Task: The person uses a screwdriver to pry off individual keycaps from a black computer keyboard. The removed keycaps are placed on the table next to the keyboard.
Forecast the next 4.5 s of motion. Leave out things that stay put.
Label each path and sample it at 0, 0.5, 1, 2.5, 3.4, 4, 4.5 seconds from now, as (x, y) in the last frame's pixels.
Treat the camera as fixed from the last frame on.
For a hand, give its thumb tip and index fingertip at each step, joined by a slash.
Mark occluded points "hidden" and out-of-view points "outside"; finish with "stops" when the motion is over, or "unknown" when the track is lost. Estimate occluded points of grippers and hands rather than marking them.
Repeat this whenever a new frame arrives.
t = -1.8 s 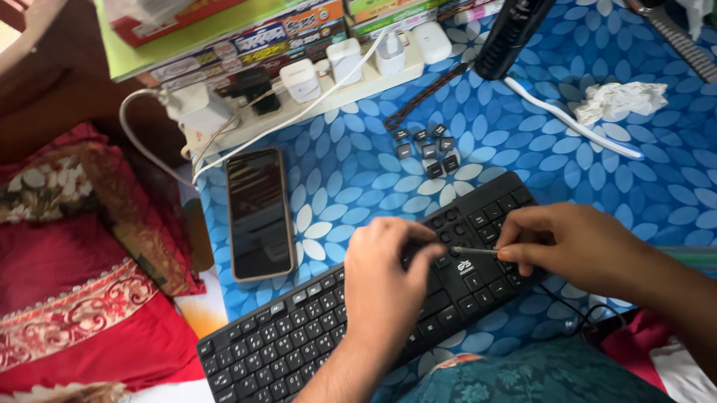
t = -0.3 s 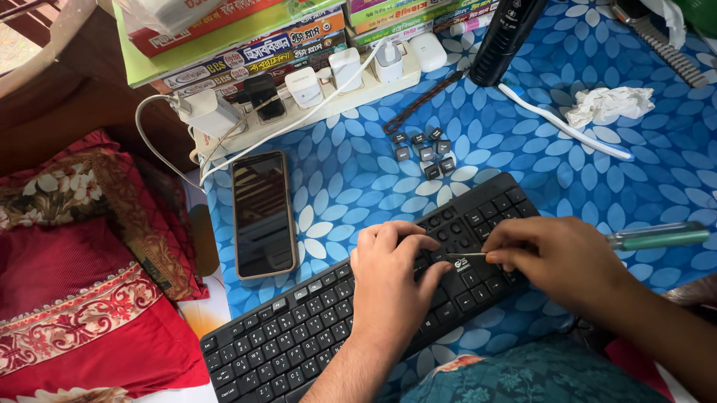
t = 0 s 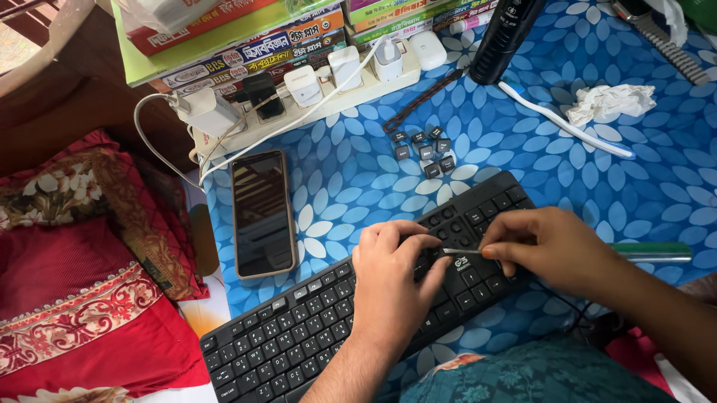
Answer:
green-handled screwdriver: (566, 252) (565, 245) (566, 244) (618, 267) (623, 275) (653, 247) (634, 224)
black keycap: hidden (408, 194) (416, 172) (414, 178) stops
black keycap: (469, 276) (469, 276) (469, 276) hidden hidden (483, 139) (484, 121)
left hand: (445, 263)/(433, 243) (416, 195)/(410, 187) (419, 173)/(411, 165) (484, 294)/(469, 270) (479, 257)/(473, 248) (500, 135)/(498, 125) (503, 115)/(499, 103)
right hand: (485, 251)/(489, 257) (491, 228)/(492, 235) (488, 220)/(489, 227) (522, 290)/(510, 274) (535, 257)/(536, 261) (551, 226)/(553, 231) (546, 209)/(547, 215)

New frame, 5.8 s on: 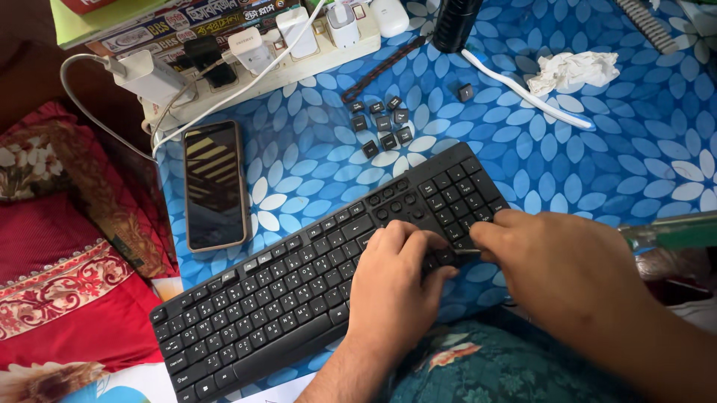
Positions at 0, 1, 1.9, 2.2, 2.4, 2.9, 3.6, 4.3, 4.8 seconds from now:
green-handled screwdriver: (594, 240) (558, 224) (563, 137) (555, 130) (559, 131) (590, 192) (573, 236) (570, 271) (556, 288)
left hand: (451, 274)/(437, 247) (466, 215)/(451, 193) (469, 150)/(463, 130) (459, 152)/(448, 132) (459, 152)/(451, 133) (451, 225)/(440, 197) (438, 293)/(422, 263) (437, 288)/(421, 265) (436, 281)/(418, 263)
right hand: (508, 265)/(489, 248) (509, 189)/(497, 195) (502, 103)/(506, 107) (493, 108)/(495, 112) (498, 102)/(505, 103) (532, 146)/(513, 138) (486, 262)/(484, 249) (480, 271)/(481, 264) (473, 275)/(478, 274)

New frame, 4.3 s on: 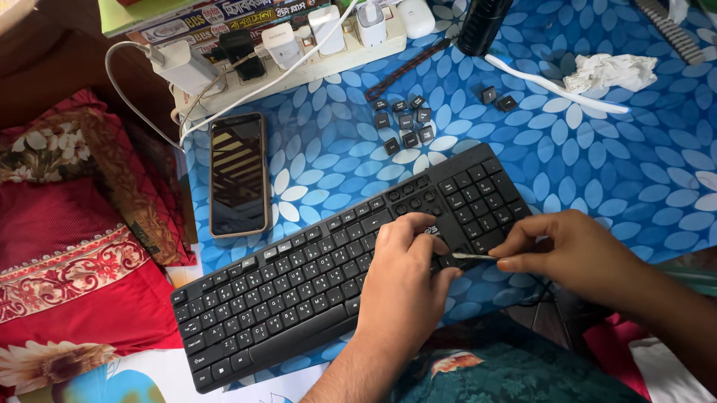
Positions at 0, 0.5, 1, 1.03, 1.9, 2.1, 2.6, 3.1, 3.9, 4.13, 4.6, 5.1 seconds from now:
green-handled screwdriver: (588, 269) (574, 286) (601, 243) (602, 240) (597, 195) (598, 193) (622, 194) (577, 243) (567, 290) (584, 258) (573, 272) (514, 229)
black keycap: hidden hidden (459, 175) (460, 171) (468, 111) (471, 112) (479, 117) stops
black keycap: (440, 239) (440, 239) (440, 239) (440, 239) (440, 239) (440, 239) (440, 239) hidden hidden hidden hidden (399, 218)
left hand: (453, 277)/(439, 252) (452, 269)/(436, 250) (474, 182)/(456, 163) (476, 176)/(459, 157) (480, 103)/(473, 100) (481, 105)/(475, 100) (484, 107)/(477, 106) (449, 273)/(436, 237) (442, 286)/(430, 263) (445, 287)/(433, 265) (441, 281)/(427, 262) (412, 224)/(396, 204)
right hand: (496, 265)/(497, 259) (489, 270)/(493, 269) (530, 189)/(527, 198) (534, 186)/(532, 194) (542, 148)/(540, 155) (541, 146)/(539, 154) (538, 165)/(535, 168) (490, 254)/(493, 248) (464, 270)/(471, 272) (476, 265)/(478, 259) (476, 269)/(483, 267) (439, 224)/(448, 211)

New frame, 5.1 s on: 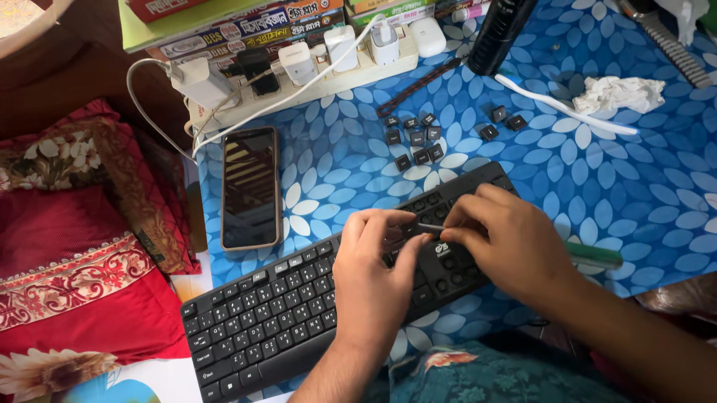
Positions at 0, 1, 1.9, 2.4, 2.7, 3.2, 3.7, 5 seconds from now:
green-handled screwdriver: (521, 243) (521, 236) (521, 236) (522, 249) (518, 256) (534, 278) (558, 279) (620, 180)
black keycap: (408, 231) (463, 133) (477, 127) (480, 134) stops
left hand: (421, 237)/(406, 217) (479, 129)/(465, 109) (488, 129)/(475, 102) (428, 210)/(420, 197) (426, 247)/(409, 206) (416, 282)/(410, 219) (426, 260)/(422, 210) (456, 217)/(447, 196)
right hand: (447, 237)/(455, 224) (494, 153)/(490, 120) (515, 152)/(518, 148) (491, 251)/(490, 228) (495, 257)/(499, 241) (501, 264)/(506, 247) (517, 267)/(517, 249) (556, 187)/(545, 181)

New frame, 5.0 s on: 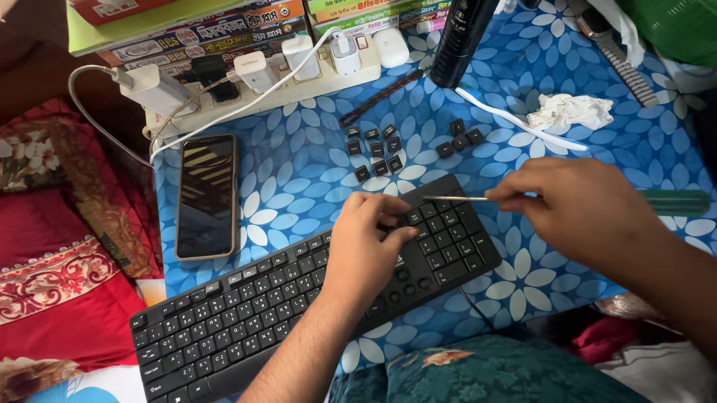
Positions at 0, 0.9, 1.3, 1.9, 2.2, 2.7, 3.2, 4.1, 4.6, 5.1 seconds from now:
green-handled screwdriver: (566, 200) (546, 211) (559, 201) (515, 259) (531, 263) (613, 216) (606, 120) (623, 148) (639, 170) (596, 204)
black keycap: (413, 217) (413, 217) (413, 217) (405, 216) (408, 209) (503, 195) (507, 183) (529, 142) (551, 135) (559, 141)
white and blue toothbrush: (520, 123) (520, 123) (520, 123) (520, 123) (520, 123) (520, 123) (526, 78) stops
crumpled white tissue: (570, 112) (570, 112) (570, 112) (570, 112) (570, 112) (570, 112) (570, 65) stops
left hand: (411, 233)/(403, 212) (405, 235)/(409, 206) (403, 233)/(407, 208) (410, 228)/(399, 209) (414, 217)/(399, 205) (510, 208)/(501, 187) (516, 190)/(507, 168) (541, 144)/(531, 126) (566, 137)/(553, 121) (468, 180)/(462, 163)
right hand: (507, 205)/(498, 198) (507, 210)/(489, 212) (516, 223)/(506, 224) (482, 239)/(477, 247) (492, 245)/(488, 248) (567, 200)/(563, 190) (571, 112)/(571, 104) (590, 139)/(588, 132) (605, 161)/(601, 157) (563, 199)/(557, 194)

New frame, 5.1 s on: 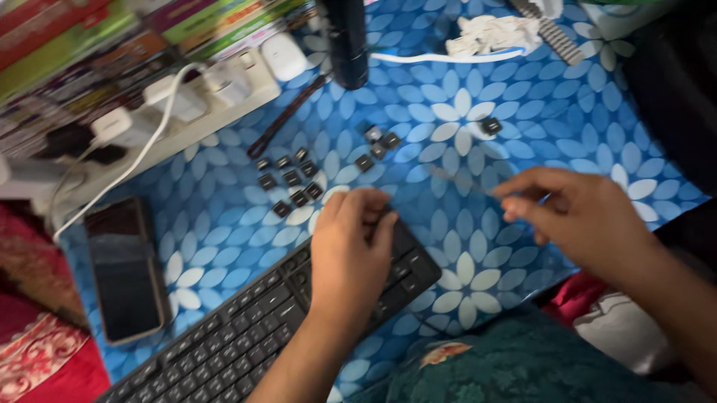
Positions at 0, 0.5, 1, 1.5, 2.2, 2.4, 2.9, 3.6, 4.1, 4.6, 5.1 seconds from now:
green-handled screwdriver: (538, 213) (511, 259) (516, 270) (514, 286) (491, 297) (503, 297) (512, 245) (501, 237) stops
black keycap: (354, 256) (354, 256) (354, 256) (354, 256) (410, 234) (417, 208) (417, 208) (422, 209) (486, 177) (475, 178) (493, 147)
left hand: (393, 216)/(383, 199) (348, 299)/(332, 268) (340, 281)/(334, 265) (356, 282)/(335, 252) (354, 273)/(344, 261) (356, 273)/(345, 259) (356, 275)/(348, 260) (357, 274)/(350, 259) (357, 274)/(352, 259) (357, 270)/(352, 256) (361, 269)/(355, 255)
right hand: (506, 207)/(502, 198) (452, 273)/(440, 255) (425, 269)/(425, 259) (428, 304)/(419, 288) (423, 284)/(417, 277) (439, 287)/(432, 277) (472, 220)/(491, 218) (418, 224)/(410, 208) (493, 192)/(500, 162) (478, 191)/(481, 172) (487, 155)/(503, 155)

